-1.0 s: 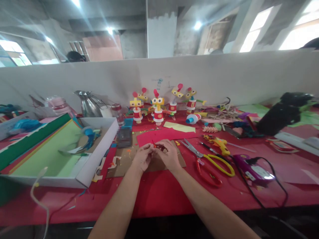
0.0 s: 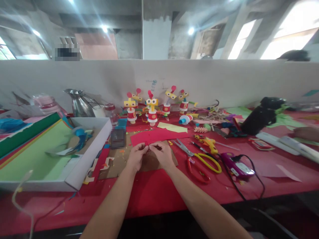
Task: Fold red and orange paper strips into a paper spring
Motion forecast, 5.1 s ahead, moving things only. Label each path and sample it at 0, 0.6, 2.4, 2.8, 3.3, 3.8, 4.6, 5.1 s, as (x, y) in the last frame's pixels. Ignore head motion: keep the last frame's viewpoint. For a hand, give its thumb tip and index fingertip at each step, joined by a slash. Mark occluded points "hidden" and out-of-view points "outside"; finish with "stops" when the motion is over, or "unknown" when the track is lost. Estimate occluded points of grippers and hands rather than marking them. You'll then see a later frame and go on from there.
scissors with red and yellow handles: (192, 156) (191, 156) (161, 163) (162, 163) (174, 158) (189, 154) (190, 157) (190, 157)
yellow hot glue gun: (208, 142) (208, 142) (208, 142) (208, 142) (208, 142) (208, 142) (206, 139) (180, 146)
left hand: (151, 147)/(148, 147) (143, 143)/(142, 141) unknown
right hand: (151, 145)/(149, 147) (201, 169)/(200, 157) (171, 172)/(168, 158) (171, 173)/(169, 159) (180, 166)/(180, 156) (184, 158)/(184, 148) (204, 141)/(205, 143) (184, 150)/(180, 150)

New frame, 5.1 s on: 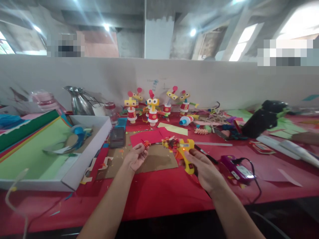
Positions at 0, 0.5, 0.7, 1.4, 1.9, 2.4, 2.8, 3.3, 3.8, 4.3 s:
yellow hot glue gun: (181, 147) (173, 150) (173, 150) (170, 153) (168, 156) (168, 156) (172, 153) (188, 141) (205, 140) (207, 143)
right hand: (185, 152)/(181, 152) (177, 159)/(176, 158) (176, 158)/(176, 159) (173, 163)/(171, 159) (172, 168)/(171, 161) (171, 167)/(171, 160) (175, 164)/(174, 159) (189, 147)/(188, 147) (204, 139)/(206, 139) (154, 150)/(154, 143)

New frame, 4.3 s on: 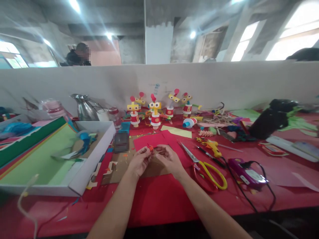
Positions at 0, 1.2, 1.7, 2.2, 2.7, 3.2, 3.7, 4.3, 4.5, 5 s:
red and orange folded paper spring: (151, 149) (157, 151) (157, 151) (161, 152) (158, 151) stops
left hand: (151, 149)/(148, 149) (158, 154)/(155, 151) (156, 152)/(156, 150) (159, 155)/(158, 152) (158, 154)/(158, 151) (156, 153)/(155, 151) (156, 153)/(155, 152) (156, 153)/(155, 152) stops
right hand: (157, 154)/(156, 147) (159, 154)/(159, 152) stops

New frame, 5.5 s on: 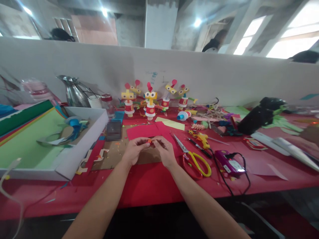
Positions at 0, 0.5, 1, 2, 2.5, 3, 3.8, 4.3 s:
right hand: (154, 142)/(153, 141) (150, 145)/(151, 139) (152, 144)/(150, 140) (152, 149)/(153, 141) (151, 145)/(149, 139) (151, 146)/(150, 140) (152, 144)/(151, 145) (150, 145)/(148, 140)

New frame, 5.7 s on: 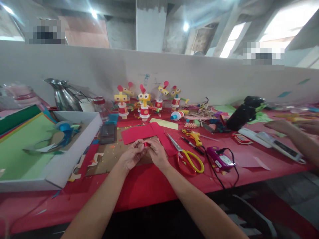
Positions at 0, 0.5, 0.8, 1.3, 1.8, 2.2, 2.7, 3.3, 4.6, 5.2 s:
red and orange folded paper spring: (146, 144) (136, 138) stops
scissors with red and yellow handles: (181, 151) (180, 152) (181, 152) (165, 154) (154, 158) (155, 158) (154, 160) (169, 153) (172, 154) (172, 154)
yellow hot glue gun: (193, 135) (193, 135) (193, 135) (193, 135) (193, 135) (193, 135) (193, 135) (193, 135) (194, 129) (163, 145)
left hand: (145, 146)/(142, 142) (135, 140)/(133, 137) (134, 140)/(132, 138) (135, 140)/(134, 139) (136, 141)/(135, 139) (137, 141)/(136, 139) (136, 141)/(136, 139) (136, 140)/(135, 135) (135, 140)/(134, 133) (137, 141)/(136, 133)
right hand: (145, 146)/(142, 143) (185, 161)/(185, 153) (188, 165)/(185, 154) (165, 169)/(168, 152) (159, 170)/(158, 156) (160, 169)/(158, 155) (159, 170)/(156, 157) (171, 161)/(173, 153) (191, 135)/(192, 135) (164, 154)/(162, 151)

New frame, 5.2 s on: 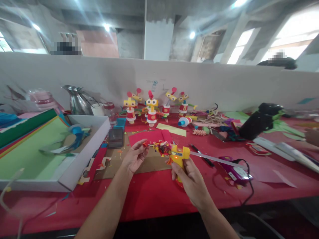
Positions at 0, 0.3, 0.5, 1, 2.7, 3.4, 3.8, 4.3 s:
red and orange folded paper spring: (146, 143) (147, 145) (147, 145) (147, 146) (142, 144) (139, 151) (139, 155) (139, 155)
yellow hot glue gun: (174, 153) (171, 156) (168, 156) (167, 158) hidden (208, 148) stops
left hand: (145, 147)/(144, 138) (146, 148)/(145, 141) (147, 148)/(145, 141) (147, 148)/(145, 142) (144, 144)/(138, 143) (141, 154)/(143, 152) (138, 157)/(143, 155) (134, 157)/(141, 157)
right hand: (175, 162)/(172, 159) (170, 167)/(169, 159) (168, 168)/(168, 160) (167, 170)/(167, 160) unknown

